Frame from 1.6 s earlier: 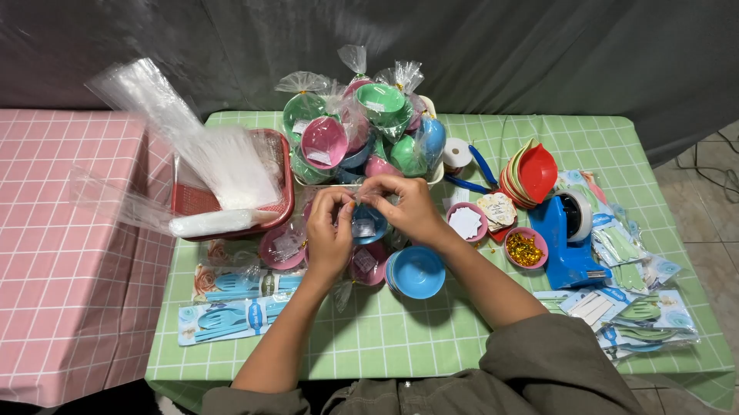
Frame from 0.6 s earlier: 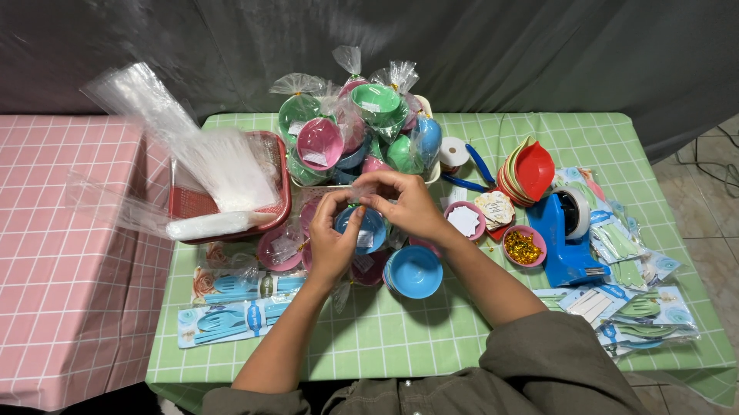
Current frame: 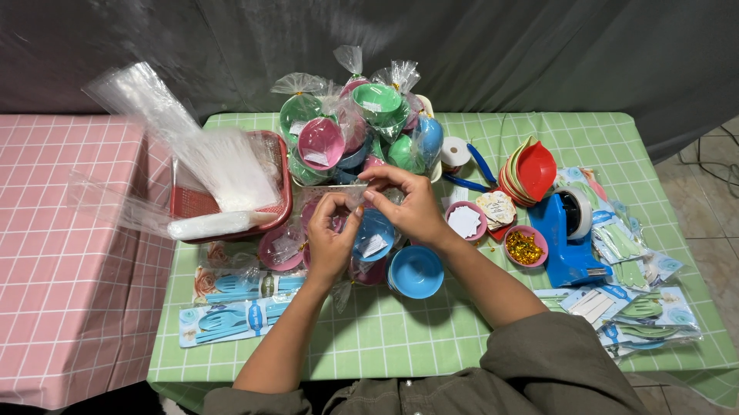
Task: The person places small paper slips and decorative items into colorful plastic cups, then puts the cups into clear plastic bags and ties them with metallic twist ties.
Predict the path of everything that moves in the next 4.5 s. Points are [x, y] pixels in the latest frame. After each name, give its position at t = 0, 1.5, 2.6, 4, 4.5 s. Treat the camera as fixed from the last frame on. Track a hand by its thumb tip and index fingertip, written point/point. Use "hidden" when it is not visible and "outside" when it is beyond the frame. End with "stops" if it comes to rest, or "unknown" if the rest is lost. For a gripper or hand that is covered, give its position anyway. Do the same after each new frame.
left hand: [361, 206]/[356, 210] [344, 204]/[340, 206] [360, 203]/[359, 200] [358, 206]/[353, 204] [350, 206]/[347, 210]
right hand: [362, 193]/[357, 175] [361, 201]/[365, 166] [359, 198]/[357, 196] [360, 202]/[359, 168] [358, 203]/[355, 169]

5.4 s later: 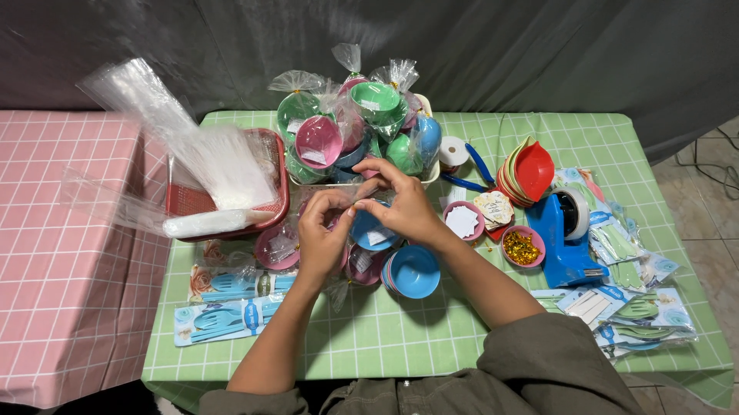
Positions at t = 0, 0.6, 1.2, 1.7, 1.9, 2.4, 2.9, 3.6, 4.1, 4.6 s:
blue cup in a tied clear bag: [374, 226] [389, 234] [385, 231] [380, 223] [378, 227] [377, 223] [382, 199] [427, 181] [449, 216] [419, 216]
left hand: [355, 208]/[349, 206] [367, 217]/[364, 215] [363, 210]/[360, 211] [345, 212]/[342, 192] [341, 198]/[334, 202] [336, 204]/[350, 188] [365, 209]/[369, 209] [358, 222]/[353, 239] [354, 231]/[348, 237] [342, 256]/[340, 258]
right hand: [355, 203]/[352, 168] [363, 217]/[352, 175] [361, 208]/[355, 166] [358, 201]/[358, 163] [354, 202]/[351, 168] [356, 198]/[354, 162] [385, 164]/[394, 134] [447, 142]/[468, 117] [476, 196]/[482, 168] [443, 212]/[456, 195]

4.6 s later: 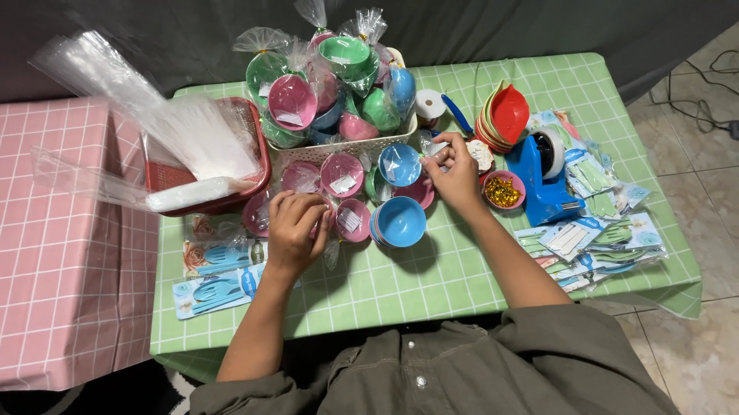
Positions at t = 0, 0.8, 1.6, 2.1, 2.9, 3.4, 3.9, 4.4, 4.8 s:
clear plastic bag: hidden hidden hidden [190, 130] [282, 120] [381, 177] [386, 190] [399, 194] [394, 170]
left hand: [328, 209]/[327, 212] [328, 203]/[326, 206] [210, 150]/[208, 150] [172, 110]/[167, 106] [256, 91]/[272, 76] [371, 137]/[373, 140] [378, 142]/[359, 151] [384, 149]/[386, 127] [355, 128]/[355, 142]
right hand: [424, 160]/[435, 142] [431, 173]/[428, 158] [422, 199]/[428, 198] [427, 231]/[418, 216] [434, 221]/[427, 212] [403, 163]/[399, 119] [392, 142]/[403, 144] [392, 136]/[395, 139] [412, 114]/[405, 97]

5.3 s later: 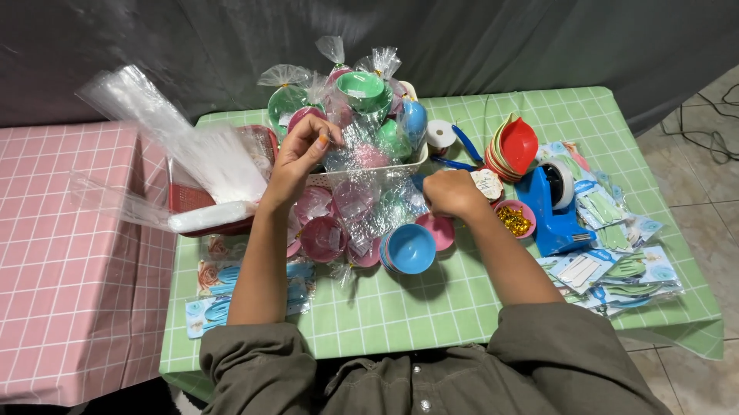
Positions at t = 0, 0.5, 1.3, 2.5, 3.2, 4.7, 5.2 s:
pink plastic cup: [436, 231] [465, 138] [375, 123] [367, 119] [371, 157] [378, 170] [375, 174]
clear plastic bag: [372, 190] [348, 185] [372, 183] [371, 179] [373, 171] [372, 146] [383, 146]
left hand: [328, 136]/[329, 145] [340, 141]/[342, 149] [359, 155]/[363, 155] [358, 144]/[343, 108] [344, 136]/[353, 110] [369, 147]/[359, 114] [376, 179]/[373, 130]
right hand: [434, 211]/[436, 207] [494, 130]/[497, 134] [402, 121]/[404, 123] [382, 142]/[389, 99] [384, 140]/[383, 138] [378, 137]/[379, 136] [459, 94]/[464, 80]

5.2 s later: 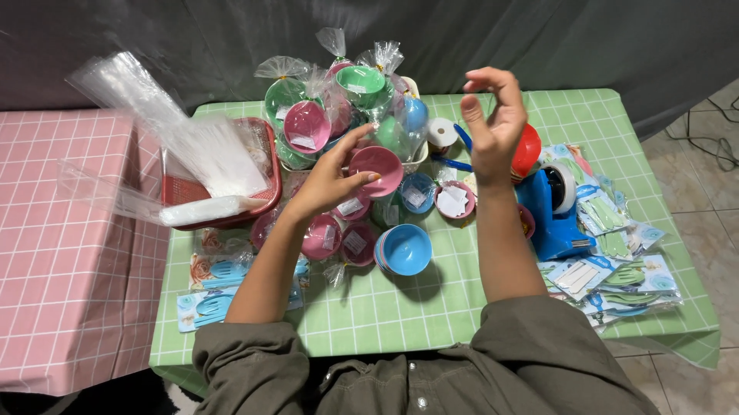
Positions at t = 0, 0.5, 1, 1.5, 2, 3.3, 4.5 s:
pink plastic cup: [375, 172] [383, 159] [386, 159] [390, 170] [390, 167] stops
clear plastic bag: [385, 143] [389, 134] [392, 134] [396, 142] [396, 137] stops
small white paper slip: hidden hidden [459, 193] [491, 132] [446, 89] [413, 107] [435, 90]
left hand: [376, 177]/[375, 126] [381, 162]/[366, 110] [385, 165]/[372, 118] [385, 166]/[377, 122] [383, 165]/[375, 123] [398, 189]/[377, 119] [396, 184]/[373, 121]
right hand: [465, 92]/[471, 78] [461, 206]/[464, 197] [466, 195]/[455, 194] [490, 132]/[461, 115] [433, 101]/[442, 63] [399, 123]/[409, 108] [431, 90]/[439, 75]

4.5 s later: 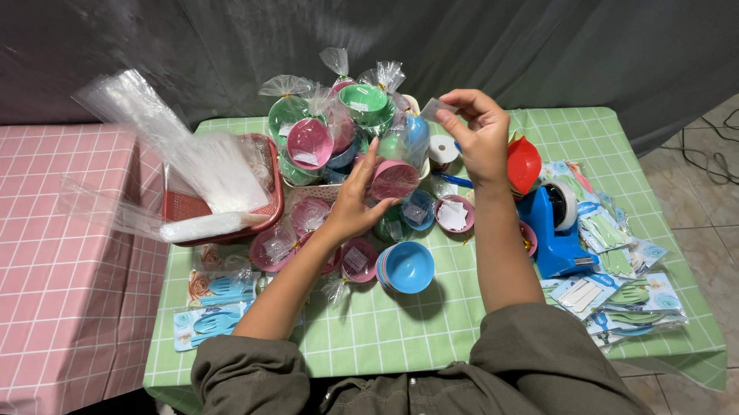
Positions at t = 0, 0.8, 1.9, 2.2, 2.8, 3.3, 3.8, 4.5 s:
clear plastic bag: [400, 153] [400, 154] [412, 161] [408, 158] [407, 157] [405, 158] [402, 159] [396, 152]
small white paper slip: [438, 111] [419, 118] [442, 141] [453, 106] [433, 126] [425, 138] [411, 154] [399, 154]
left hand: [398, 201]/[376, 139] [398, 198]/[388, 146] [389, 201]/[406, 168] [392, 201]/[401, 163] [392, 200]/[398, 159] [394, 200]/[395, 156] [394, 203]/[392, 152] [397, 198]/[370, 140]
right hand: [434, 111]/[442, 96] [415, 123]/[418, 112] [446, 141]/[448, 142] [455, 106]/[448, 100] [435, 119]/[443, 112] [435, 130]/[429, 130] [414, 148]/[411, 117] [404, 145]/[399, 103]

